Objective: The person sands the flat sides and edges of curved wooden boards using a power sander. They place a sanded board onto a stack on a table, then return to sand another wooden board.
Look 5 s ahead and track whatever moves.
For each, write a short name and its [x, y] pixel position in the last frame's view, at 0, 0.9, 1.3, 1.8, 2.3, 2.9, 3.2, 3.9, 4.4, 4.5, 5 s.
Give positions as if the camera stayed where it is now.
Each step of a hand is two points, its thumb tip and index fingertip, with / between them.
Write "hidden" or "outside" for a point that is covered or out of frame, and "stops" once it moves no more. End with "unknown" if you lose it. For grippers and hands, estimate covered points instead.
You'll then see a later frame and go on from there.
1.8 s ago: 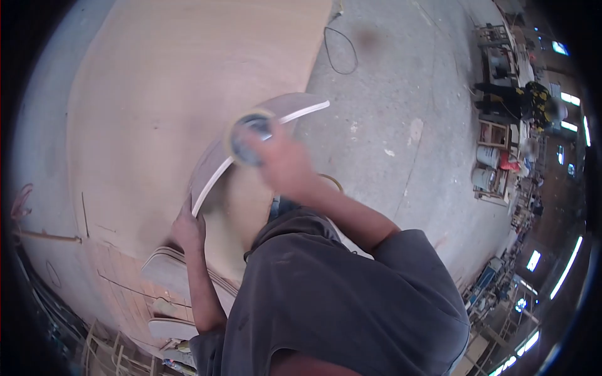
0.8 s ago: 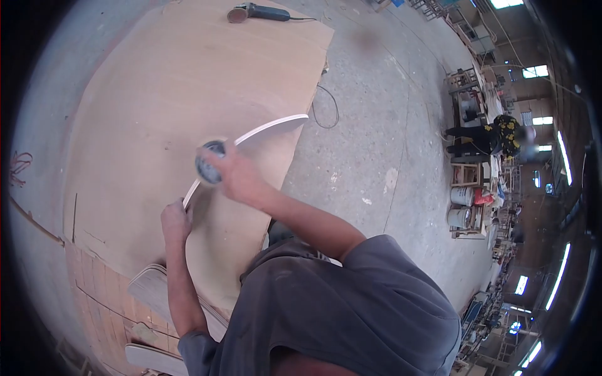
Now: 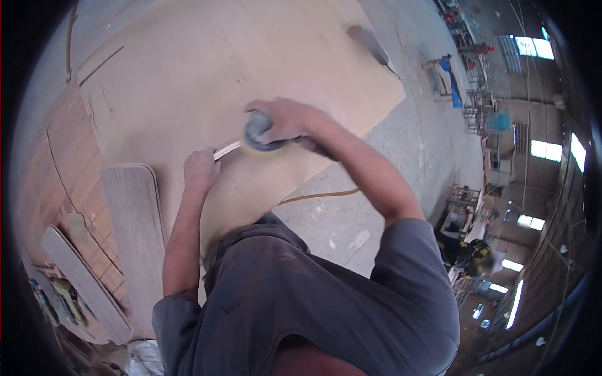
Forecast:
curved wooden board: [237, 146] [287, 131] [288, 129] [285, 128] [295, 121] [294, 116] [289, 118] [308, 123] [299, 125] [294, 134] [293, 138]
gray orbital sander with yellow pad and hose: [262, 132] [271, 125] [282, 128] [299, 121] [290, 124] [275, 125] [344, 126] [346, 115] [298, 129] [287, 144] [344, 140]
left hand: [216, 160]/[215, 155] [217, 154]/[218, 148] [217, 152]/[218, 146] [218, 152]/[218, 147] [219, 152]/[218, 144] [220, 156]/[218, 146] [222, 156]/[214, 149] [276, 131]/[292, 115] [236, 162]/[231, 153] [238, 168]/[233, 157] [235, 174]/[234, 157]
right hand: [266, 141]/[248, 110] [271, 144]/[269, 110] [274, 144]/[285, 112] [290, 133]/[308, 104] [285, 141]/[296, 111] [270, 146]/[275, 114] [336, 141]/[352, 120] [343, 120]/[347, 100] [299, 131]/[289, 113] [290, 148]/[276, 130] [337, 151]/[351, 127]

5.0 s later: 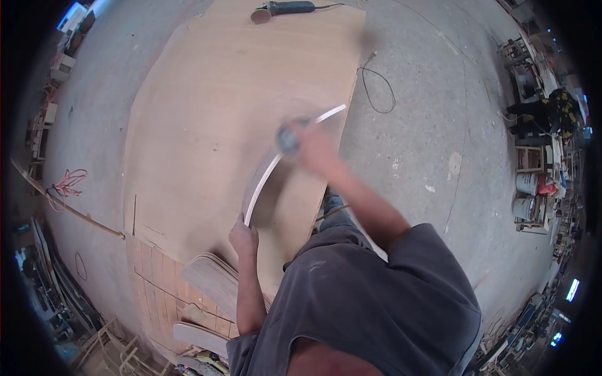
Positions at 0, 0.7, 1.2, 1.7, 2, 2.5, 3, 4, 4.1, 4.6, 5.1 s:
curved wooden board: [275, 160] [271, 143] [315, 146] [324, 152] [341, 146] [338, 141] [332, 140] [282, 151] [280, 157] [288, 202] [250, 177]
gray orbital sander with yellow pad and hose: [293, 138] [361, 127] [404, 174] [388, 132] [371, 137] [392, 135] [364, 151] [381, 149] [386, 155] [387, 171] [396, 169]
left hand: [250, 224]/[241, 213] [244, 211]/[232, 206] [327, 129]/[334, 112] [325, 144]/[333, 134] [326, 151]/[336, 138] [327, 149]/[336, 138] [328, 136]/[330, 126] [275, 149]/[259, 145] [273, 152]/[259, 146] [285, 187]/[274, 185] [239, 160]/[229, 160]
right hand: [298, 152]/[288, 122] [361, 131]/[365, 111] [404, 178]/[413, 164] [390, 139]/[387, 119] [372, 137]/[365, 128] [395, 145]/[391, 124] [361, 149]/[366, 141] [377, 153]/[391, 139] [384, 158]/[398, 143] [385, 177]/[397, 157] [390, 176]/[405, 156]

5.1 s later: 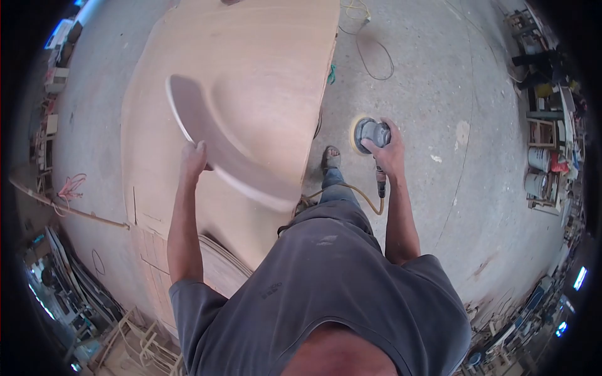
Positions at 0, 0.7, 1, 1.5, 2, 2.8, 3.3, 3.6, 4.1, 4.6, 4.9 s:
curved wooden board: [221, 155] [221, 168] [216, 157] [212, 141] [244, 144] [250, 152] [243, 154] [247, 153] [256, 149] stops
gray orbital sander with yellow pad and hose: [373, 135] [373, 138] [372, 136] [377, 137] [336, 133] [258, 140] [269, 132] [314, 91] [327, 98] [292, 126] [345, 92]
left hand: [206, 141]/[201, 141] [220, 199]/[224, 172] [241, 194]/[244, 161] [267, 134]/[265, 116] [238, 156]/[224, 151] [248, 158]/[237, 158] [247, 158]/[235, 158] [248, 157]/[236, 158] [249, 158]/[239, 158] stops
right hand: [365, 143]/[383, 120] [365, 142]/[389, 124] [365, 144]/[389, 123] [368, 143]/[394, 127] [330, 147]/[342, 116] [267, 152]/[246, 132] [268, 142]/[251, 123] [310, 101]/[303, 76] [327, 105]/[331, 74] [295, 145]/[276, 123] [344, 98]/[341, 73]

